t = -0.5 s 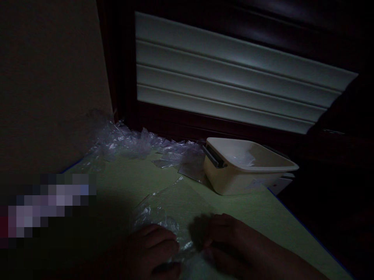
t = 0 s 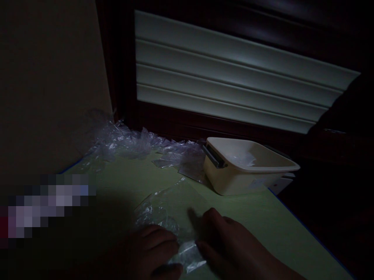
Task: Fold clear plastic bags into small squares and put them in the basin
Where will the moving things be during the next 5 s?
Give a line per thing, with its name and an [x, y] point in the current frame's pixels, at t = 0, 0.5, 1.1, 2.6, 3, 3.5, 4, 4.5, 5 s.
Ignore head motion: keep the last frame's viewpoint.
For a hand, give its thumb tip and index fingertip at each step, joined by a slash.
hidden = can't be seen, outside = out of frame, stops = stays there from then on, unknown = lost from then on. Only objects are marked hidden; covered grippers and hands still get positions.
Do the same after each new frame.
clear plastic bag: [176, 227] [175, 226] [172, 231] [178, 237] [176, 236] [177, 237] [177, 238] [177, 238] [181, 237]
left hand: [181, 266]/[182, 255] [181, 273]/[189, 264] [154, 206]/[155, 217] [149, 200]/[152, 195] [151, 197]/[154, 202] [154, 205]/[157, 202] [153, 204]/[155, 205] [151, 204]/[157, 207] [152, 206]/[157, 217]
right hand: [205, 247]/[202, 235] [200, 244]/[192, 245] [200, 249]/[193, 251] [202, 198]/[200, 202] [200, 196]/[199, 201] [203, 196]/[204, 199] [199, 200]/[203, 203] [201, 198]/[203, 201] [209, 199]/[208, 203]

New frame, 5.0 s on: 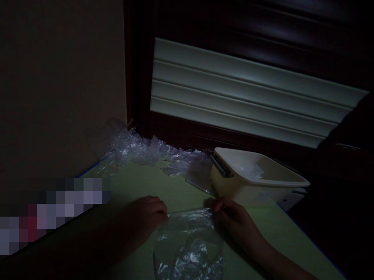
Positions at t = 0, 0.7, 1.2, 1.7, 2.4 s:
clear plastic bag: [189, 247] [189, 252] [188, 260] [189, 258] [185, 250]
left hand: [162, 213]/[166, 224] [167, 221]/[168, 226] [159, 228]/[164, 231] [159, 226]/[165, 232] [167, 211]/[174, 204]
right hand: [218, 210]/[216, 214] [212, 217]/[194, 205] unknown

